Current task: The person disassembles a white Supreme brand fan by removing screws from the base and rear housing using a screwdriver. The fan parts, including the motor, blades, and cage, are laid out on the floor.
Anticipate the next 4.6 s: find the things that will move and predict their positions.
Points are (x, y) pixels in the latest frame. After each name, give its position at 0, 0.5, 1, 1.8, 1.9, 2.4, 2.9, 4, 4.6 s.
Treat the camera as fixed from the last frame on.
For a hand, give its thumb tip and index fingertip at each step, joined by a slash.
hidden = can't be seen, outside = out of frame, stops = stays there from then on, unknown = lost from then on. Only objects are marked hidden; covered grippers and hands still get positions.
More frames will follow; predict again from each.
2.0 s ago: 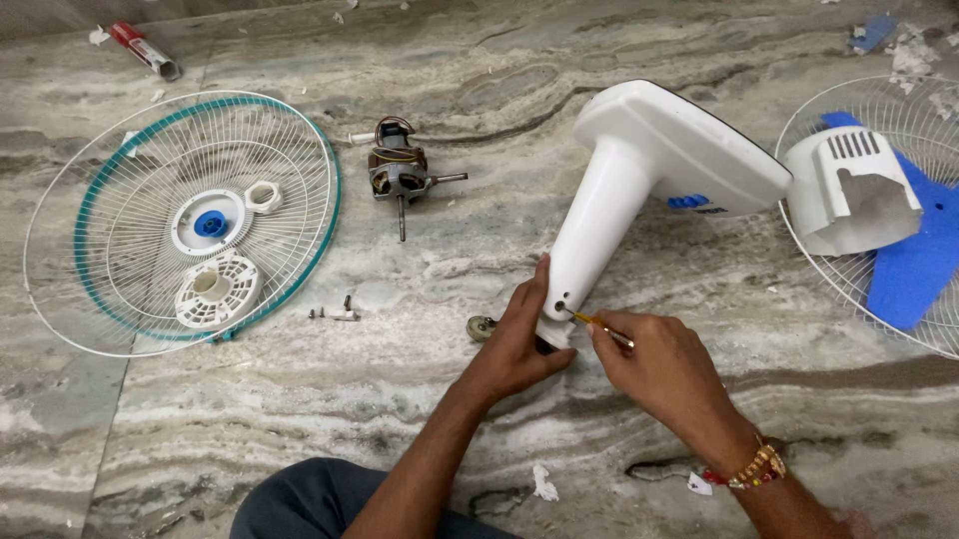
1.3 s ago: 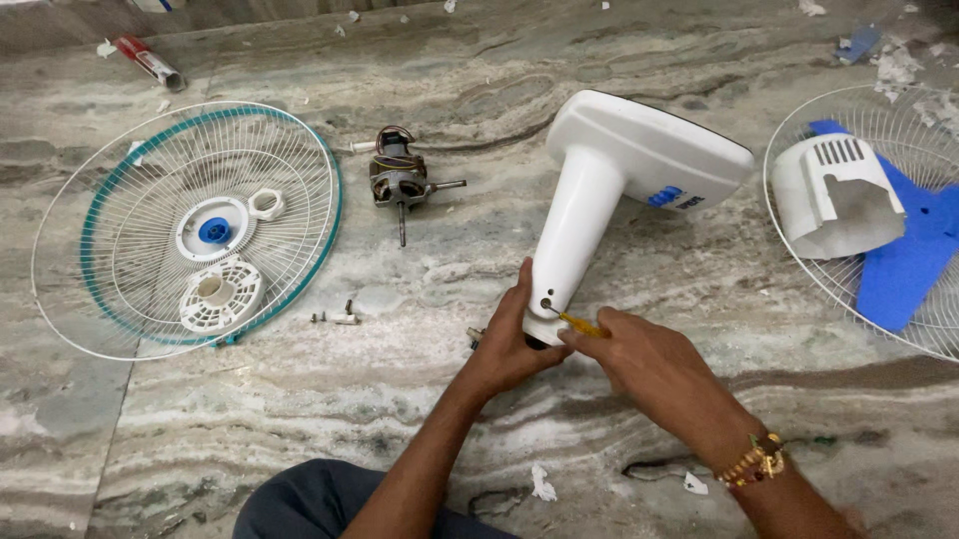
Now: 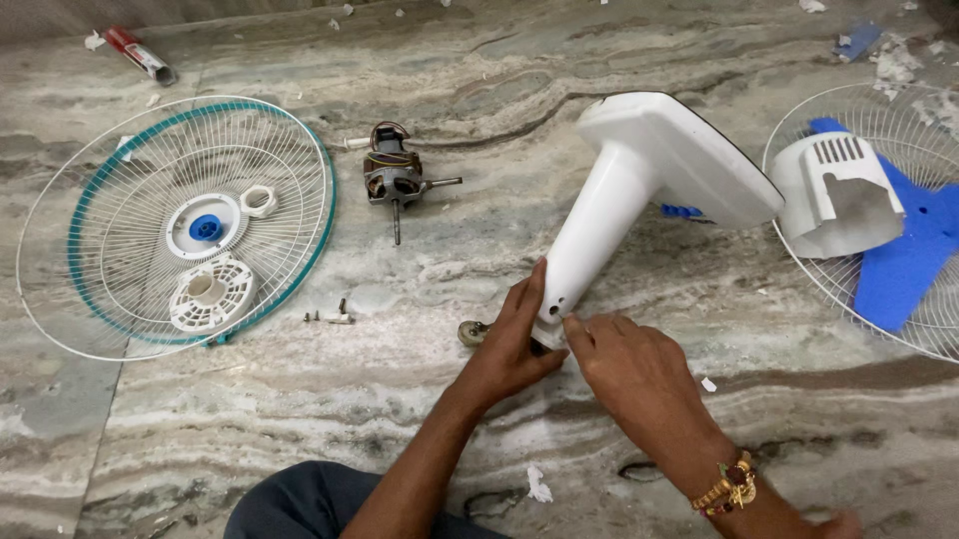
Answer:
yellow-handled screwdriver: (578, 319) (616, 304) (602, 323) (586, 327) (575, 326) (597, 311) (596, 321) (585, 326) (575, 321)
right hand: (603, 355)/(578, 315) (613, 315)/(615, 292) (601, 329)/(604, 321) (582, 340)/(588, 329) (578, 347)/(585, 328) (602, 325)/(592, 301) (593, 327)/(597, 319) (582, 335)/(583, 325) (588, 343)/(578, 315)

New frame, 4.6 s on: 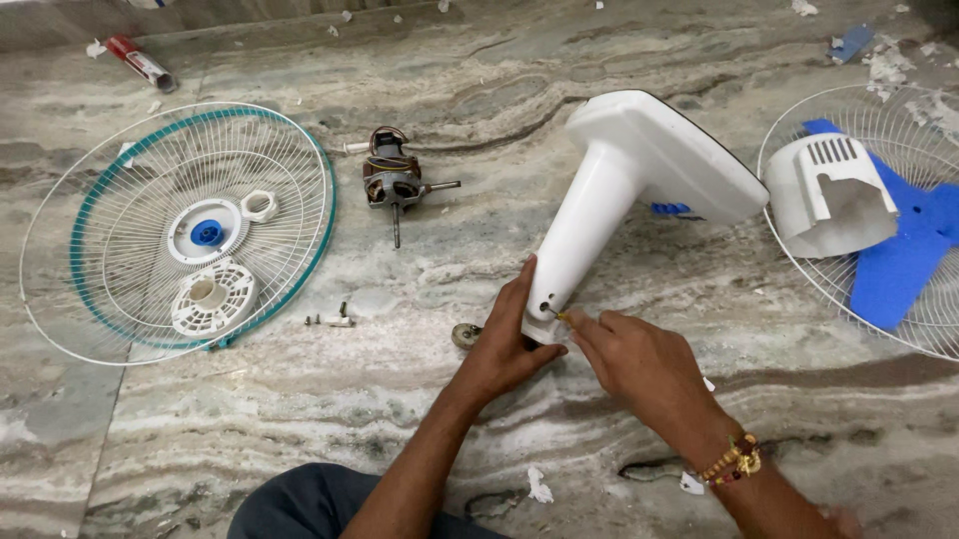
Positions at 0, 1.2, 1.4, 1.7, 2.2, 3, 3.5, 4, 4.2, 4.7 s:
yellow-handled screwdriver: (571, 320) (582, 329) (585, 331) (569, 321) (597, 320) (576, 321) (591, 323) (599, 321) (591, 323) (585, 323)
right hand: (584, 342)/(574, 315) (575, 332)/(579, 320) (576, 339)/(581, 332) (594, 351)/(572, 314) (591, 326)/(593, 316) (584, 337)/(585, 320) (587, 333)/(586, 317) (598, 328)/(600, 319) (589, 332)/(592, 324) (581, 330)/(586, 323)

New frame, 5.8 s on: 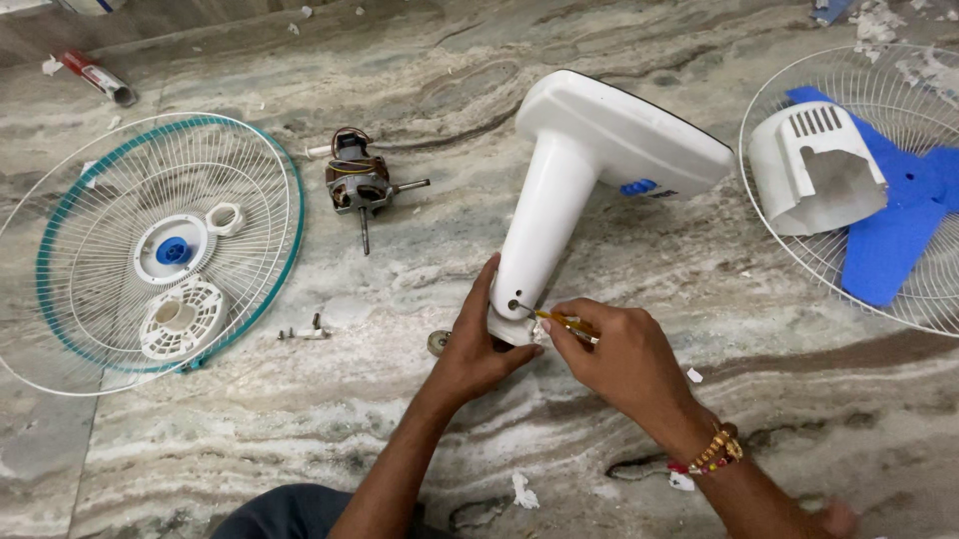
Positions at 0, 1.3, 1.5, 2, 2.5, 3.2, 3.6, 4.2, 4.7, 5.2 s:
yellow-handled screwdriver: (562, 320) (562, 327) (564, 324) (560, 326) (542, 321) (569, 319) (562, 324) (545, 322) (565, 324) (562, 327)
right hand: (549, 326)/(557, 309) (555, 333)/(563, 316) (561, 328)/(566, 317) (562, 315)/(566, 345) (546, 341)/(551, 318) (561, 327)/(570, 313) (557, 330)/(565, 327) (554, 336)/(551, 316) (558, 325)/(564, 324) (553, 328)/(562, 331)

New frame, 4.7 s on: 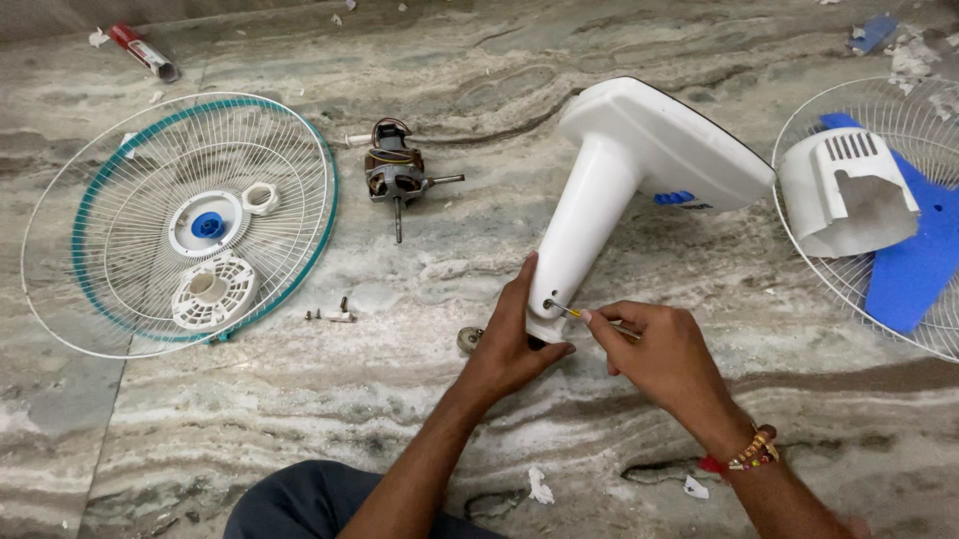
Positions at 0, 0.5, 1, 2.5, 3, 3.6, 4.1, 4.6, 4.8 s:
yellow-handled screwdriver: (596, 322) (593, 324) (589, 322) (598, 320) (596, 327) (596, 325) (577, 323) (597, 325) (596, 328)
right hand: (590, 322)/(594, 322) (585, 325)/(591, 329) (580, 330)/(589, 316) (591, 329)/(605, 316) (589, 329)/(595, 325) (590, 329)/(600, 330) (577, 341)/(583, 328) (593, 326)/(607, 326) (589, 328)/(597, 324)

